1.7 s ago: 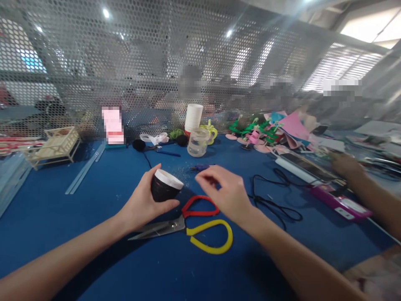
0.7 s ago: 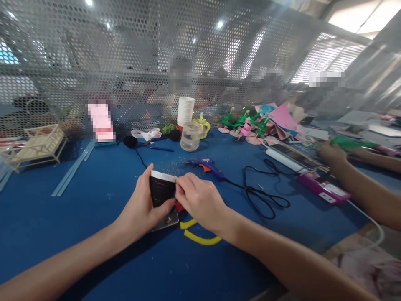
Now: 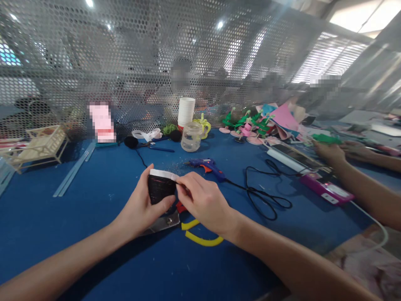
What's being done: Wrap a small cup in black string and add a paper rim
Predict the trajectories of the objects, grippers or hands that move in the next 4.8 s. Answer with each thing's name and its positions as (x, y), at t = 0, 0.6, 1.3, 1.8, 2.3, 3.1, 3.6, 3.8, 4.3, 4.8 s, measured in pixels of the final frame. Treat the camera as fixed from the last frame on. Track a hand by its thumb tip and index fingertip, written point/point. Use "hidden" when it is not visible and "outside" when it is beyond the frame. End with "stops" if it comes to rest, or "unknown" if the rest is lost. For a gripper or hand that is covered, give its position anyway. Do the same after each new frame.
paper cup wrapped in black string: (162, 187) (166, 191) (172, 200) (171, 197) (170, 196) (167, 193) (170, 194) (171, 194) (171, 197) (172, 199)
left hand: (171, 195)/(155, 166) (174, 203)/(166, 172) (174, 204)/(174, 181) (176, 206)/(172, 177) (179, 209)/(174, 182) (178, 212)/(168, 174) (175, 210)/(169, 172) (173, 207)/(173, 174) (161, 202)/(175, 178) (172, 212)/(175, 179)
right hand: (181, 185)/(176, 186) (178, 185)/(180, 192) (185, 174)/(185, 190) (186, 171)/(184, 188) (179, 184)/(184, 196) (172, 203)/(181, 205) (178, 243)/(175, 200) (171, 214)/(182, 206) (175, 193)/(183, 207) (179, 189)/(187, 205)

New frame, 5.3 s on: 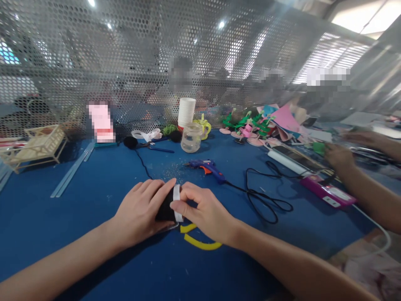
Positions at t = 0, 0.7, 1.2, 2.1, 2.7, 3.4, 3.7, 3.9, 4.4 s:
paper cup wrapped in black string: (170, 204) (172, 207) (172, 208) (167, 196) (162, 190) (121, 166) stops
ball of black string: (130, 142) (130, 142) (130, 142) (130, 142) (130, 142) (130, 142) (130, 142) (127, 144) (148, 143)
left hand: (172, 217)/(176, 181) (177, 229)/(179, 184) (176, 235)/(180, 183) (171, 213)/(171, 179) (166, 207)/(167, 172) (123, 177)/(119, 158) (113, 151)/(114, 145) (129, 143)/(130, 139) (148, 150)/(154, 140)
right hand: (170, 200)/(183, 211) (181, 187)/(188, 196) (181, 189)/(193, 201) (171, 203)/(182, 211) (168, 197)/(172, 201) (154, 207)/(153, 200) (183, 175)/(183, 181) (190, 183)/(185, 183) (188, 177)/(188, 188)

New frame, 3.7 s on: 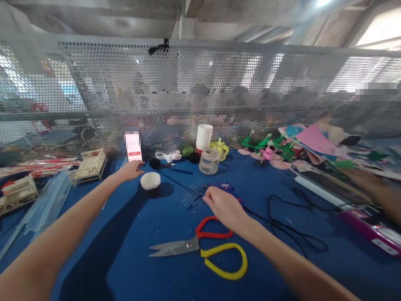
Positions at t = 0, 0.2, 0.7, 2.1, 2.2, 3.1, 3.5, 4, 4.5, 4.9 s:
ball of black string: (155, 163) (155, 164) (172, 163) stops
thin silver wire: hidden hidden hidden hidden hidden hidden hidden (136, 152) (231, 211) (206, 212)
left hand: (145, 171)/(145, 165) (157, 163)/(157, 159) (172, 169)/(177, 160) (152, 157)/(152, 154) stops
right hand: (205, 197)/(205, 203) (213, 206)/(207, 206) (210, 200)/(210, 210) (209, 199)/(213, 209) (209, 200)/(212, 209) (208, 201)/(211, 209) (208, 203)/(211, 210) (210, 202)/(211, 209) (197, 211)/(207, 217) (195, 213)/(195, 211)

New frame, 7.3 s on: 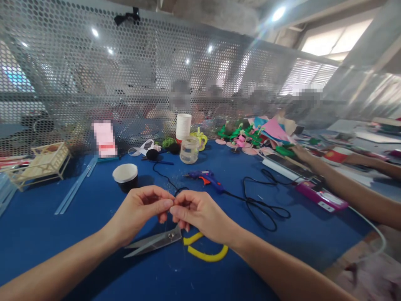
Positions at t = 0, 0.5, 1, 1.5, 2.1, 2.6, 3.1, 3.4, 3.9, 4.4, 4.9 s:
thin silver wire: (174, 211) (171, 212) (169, 212) (167, 210) (160, 202) (158, 200) (157, 200) (155, 198) (155, 197) (151, 192) (157, 192)
left hand: (174, 203)/(172, 203) (173, 200)/(169, 205) (171, 197)/(168, 201) (172, 199)/(166, 203) (153, 176)/(146, 177) (148, 172)/(142, 174) (146, 170)/(140, 174) (141, 166)/(135, 169) (139, 162)/(132, 166) (128, 154)/(121, 158) (141, 162)/(135, 166)
right hand: (169, 208)/(174, 213) (169, 212)/(162, 219) (168, 215)/(164, 219) (164, 214)/(165, 220) (171, 207)/(160, 223) (165, 214)/(168, 223) (165, 216)/(171, 225) (165, 214)/(167, 225) (166, 213)/(168, 222) (165, 216)/(170, 224) (167, 206)/(168, 217)

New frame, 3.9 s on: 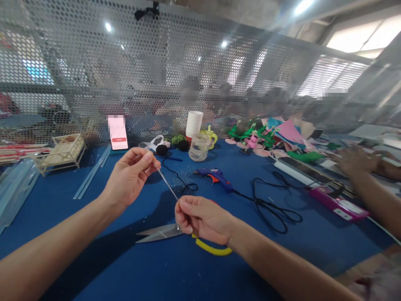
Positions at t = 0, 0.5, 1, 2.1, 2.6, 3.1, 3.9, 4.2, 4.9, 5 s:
ball of black string: (162, 150) (162, 150) (162, 150) (160, 149) (172, 149) (183, 148) stops
thin silver wire: (169, 186) (166, 182) (170, 183) (155, 200) (157, 201) (156, 203) hidden hidden (176, 180) (176, 179)
blue-handled pliers: (171, 158) (171, 158) (171, 158) (171, 158) (171, 158) (176, 158) (197, 157) (204, 179) (193, 193) (192, 193)
left hand: (155, 153)/(149, 156) (144, 144)/(138, 148) (156, 153)/(150, 156) (172, 198)/(171, 207) (173, 201)/(171, 208) (172, 203)/(171, 210) (172, 179)/(167, 182) (186, 196)/(180, 209) (177, 184)/(184, 187) (175, 183)/(181, 187)
right hand: (179, 202)/(179, 211) (178, 205)/(181, 213) (180, 196)/(179, 207) (161, 155)/(161, 149) (167, 151)/(168, 147) unknown

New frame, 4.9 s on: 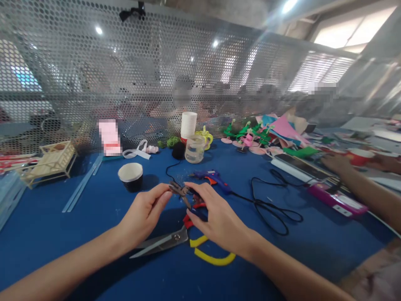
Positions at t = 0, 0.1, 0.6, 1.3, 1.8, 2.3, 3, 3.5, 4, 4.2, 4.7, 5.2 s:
thin silver wire: (170, 188) (170, 188) (170, 189) (169, 188) (169, 187) (168, 189) (167, 196) (167, 197) (167, 196) (167, 193) (166, 194) (163, 200)
blue-handled pliers: (189, 200) (189, 200) (189, 201) (188, 202) (189, 201) (188, 201) (187, 206) (187, 206) (187, 206) (187, 204) (186, 204) (185, 209)
left hand: (171, 193)/(179, 195) (169, 193)/(177, 195) (171, 194)/(174, 202) (170, 194)/(175, 204) (170, 193)/(169, 206) (172, 194)/(176, 203) (173, 200)/(175, 215) (173, 203)/(175, 217) (174, 201)/(175, 215) (173, 196)/(176, 209) (170, 198)/(170, 213) (166, 206)/(162, 220)
right hand: (191, 212)/(183, 184) (192, 212)/(184, 184) (192, 213)/(182, 184) (192, 212)/(183, 190) (194, 212)/(183, 193) (192, 213)/(183, 193) (193, 217)/(181, 197) (194, 220)/(182, 199) (193, 218)/(181, 199) (191, 216)/(181, 193) (192, 216)/(182, 197) (192, 222)/(179, 200)

